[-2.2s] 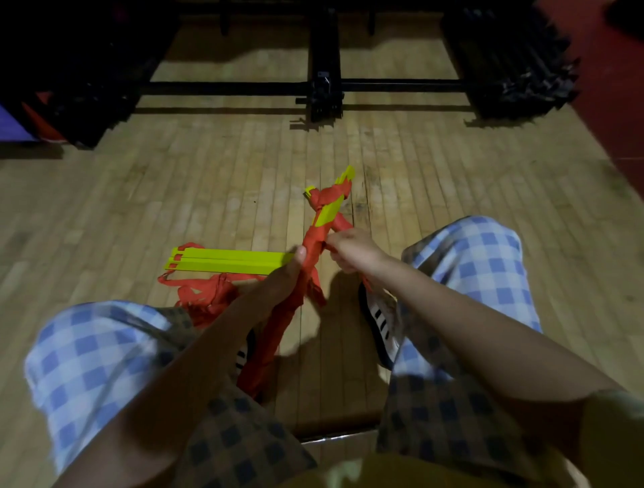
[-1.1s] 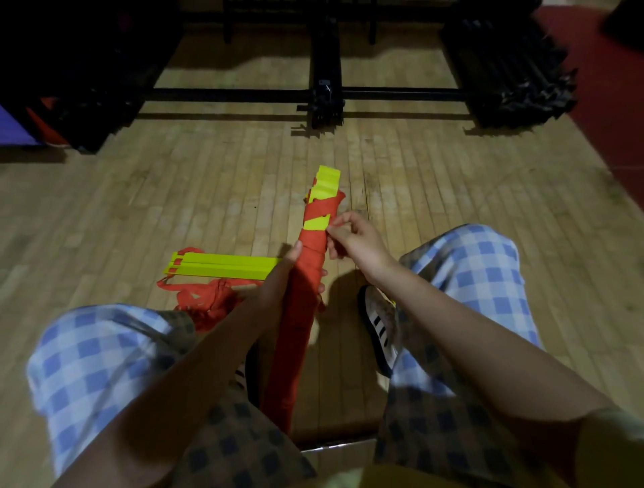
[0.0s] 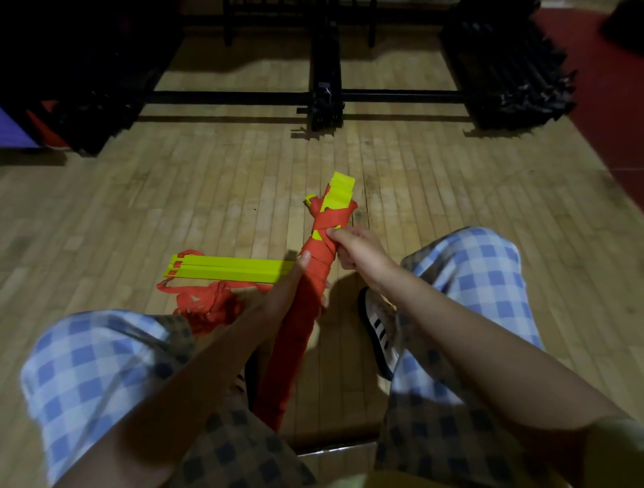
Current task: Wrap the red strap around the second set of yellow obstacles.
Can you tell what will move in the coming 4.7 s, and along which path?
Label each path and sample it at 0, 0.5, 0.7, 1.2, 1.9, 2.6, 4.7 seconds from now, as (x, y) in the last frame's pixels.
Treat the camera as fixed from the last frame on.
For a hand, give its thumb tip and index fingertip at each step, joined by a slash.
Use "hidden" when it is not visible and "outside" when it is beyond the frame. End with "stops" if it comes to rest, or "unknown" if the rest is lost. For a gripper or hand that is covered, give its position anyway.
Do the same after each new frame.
yellow slat bundle wrapped in red strap: (307, 295) (313, 301) (312, 303) (311, 305) (310, 303) (314, 309) (291, 295)
left hand: (312, 249)/(329, 269) (314, 251)/(330, 274) (314, 252)/(333, 280) (312, 247)/(331, 288) (307, 248)/(333, 287) (314, 255)/(336, 293) (287, 243)/(311, 275)
right hand: (329, 233)/(340, 242) (331, 222)/(336, 244) (327, 224)/(340, 240) (339, 227)/(336, 223) (337, 223)/(329, 212) (331, 216)/(336, 202) (343, 205)/(342, 215)

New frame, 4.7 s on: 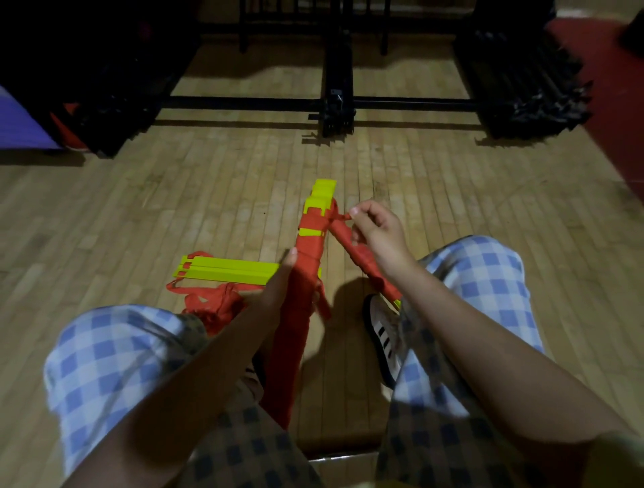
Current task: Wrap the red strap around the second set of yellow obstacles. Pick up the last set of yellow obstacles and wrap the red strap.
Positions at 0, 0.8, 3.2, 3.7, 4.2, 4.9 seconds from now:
yellow slat bundle wrapped in red strap: (299, 300) (322, 273) (363, 240) stops
yellow slats with long red strap: (241, 272) (241, 272) (252, 286) (251, 243) (237, 160) (248, 173)
left hand: (296, 248)/(319, 280) (320, 207)/(344, 235) (254, 285)/(254, 286) (240, 239)/(245, 240) (230, 143)/(220, 164) (244, 187)/(251, 177)
right hand: (353, 211)/(351, 221) (342, 192)/(321, 205) unknown

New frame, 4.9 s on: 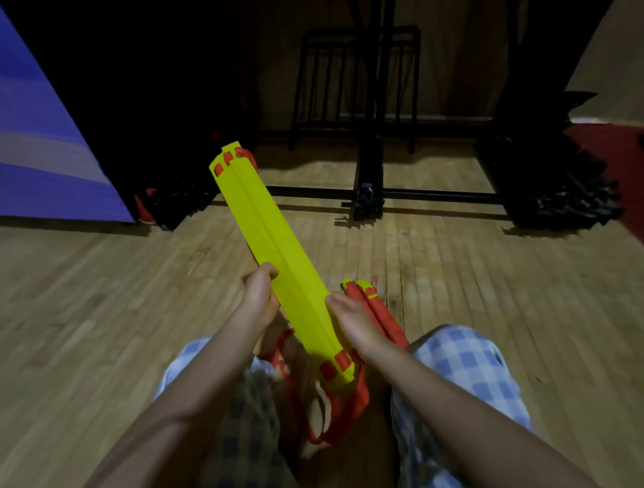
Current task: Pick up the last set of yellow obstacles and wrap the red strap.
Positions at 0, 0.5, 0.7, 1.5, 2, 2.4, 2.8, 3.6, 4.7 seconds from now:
yellow slats with long red strap: (283, 260) (274, 266) (275, 260) (280, 268) (256, 261) (277, 264) (318, 289) (361, 305) (338, 316)
left hand: (278, 274)/(285, 266) (268, 253)/(277, 264) (274, 253)/(294, 264) (272, 246)/(299, 252) (245, 251)/(275, 259) (278, 255)/(289, 275) (315, 276)/(326, 302) (357, 296)/(364, 323) (335, 295)/(350, 322)
right hand: (330, 299)/(321, 299) (312, 314)/(306, 321) (322, 321)/(315, 325) (329, 323)/(335, 329) (326, 345)/(325, 363) (342, 345)/(348, 367) (370, 289)/(364, 296) (417, 232)/(406, 255) (375, 273)/(372, 297)

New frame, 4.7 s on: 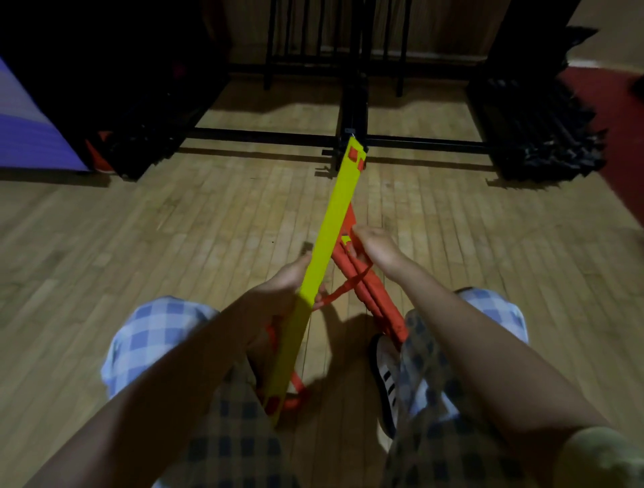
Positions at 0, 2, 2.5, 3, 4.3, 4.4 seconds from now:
yellow slats with long red strap: (316, 272) (228, 245) (213, 246) (196, 248) stops
left hand: (313, 249)/(328, 278) (211, 210)/(221, 222) unknown
right hand: (356, 225)/(352, 252) (306, 323)/(302, 338) unknown

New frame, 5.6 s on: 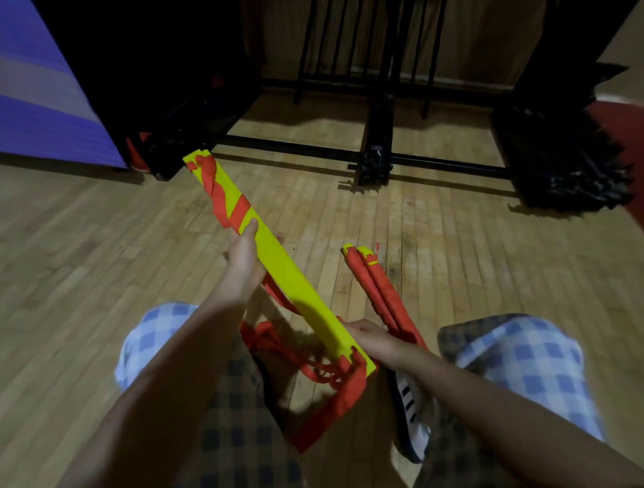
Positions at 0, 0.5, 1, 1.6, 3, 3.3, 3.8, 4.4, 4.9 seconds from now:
yellow slats with long red strap: (274, 257) (293, 252) (277, 219) (248, 241) (258, 218) (257, 222) (273, 213) (342, 210) (358, 238)
left hand: (257, 223)/(255, 223) (270, 222)/(278, 225) (293, 235)/(288, 229) (245, 232)/(256, 243) (279, 230)/(272, 226) (277, 227)/(272, 228) (295, 214)/(286, 215) (342, 227)/(347, 221) (353, 229)/(357, 228)
right hand: (330, 320)/(335, 353) (332, 306)/(330, 313) (350, 283)/(345, 290) (347, 299)/(336, 305) (322, 360)/(322, 359) (330, 360)/(327, 370) (355, 309)/(357, 313) (390, 294)/(383, 292) (392, 284)/(384, 294)

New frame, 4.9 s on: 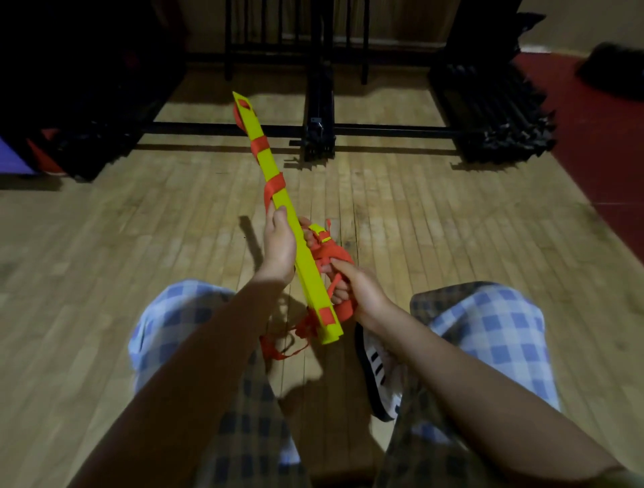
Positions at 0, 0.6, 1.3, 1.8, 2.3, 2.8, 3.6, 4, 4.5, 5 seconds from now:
yellow slats with long red strap: (289, 219) (278, 198) (264, 207) (230, 203) (221, 203) (191, 198) (202, 222) (224, 234) (217, 201) (163, 208)
left hand: (282, 210)/(289, 209) (268, 204)/(293, 210) (272, 200)/(267, 200) (245, 211)/(238, 203) (222, 207)/(246, 205) (187, 195)/(213, 188) (196, 194)/(219, 202) (215, 208)/(238, 229) (243, 216)/(234, 221) (194, 213)/(187, 209)
right hand: (329, 262)/(321, 273) (321, 258)/(304, 278) (286, 283)/(284, 285) (279, 289)/(284, 305) (273, 309)/(281, 328) (267, 305)/(249, 300) (307, 263)/(302, 283) (334, 234)/(328, 247) (298, 298)/(301, 314) (280, 334)/(286, 344)

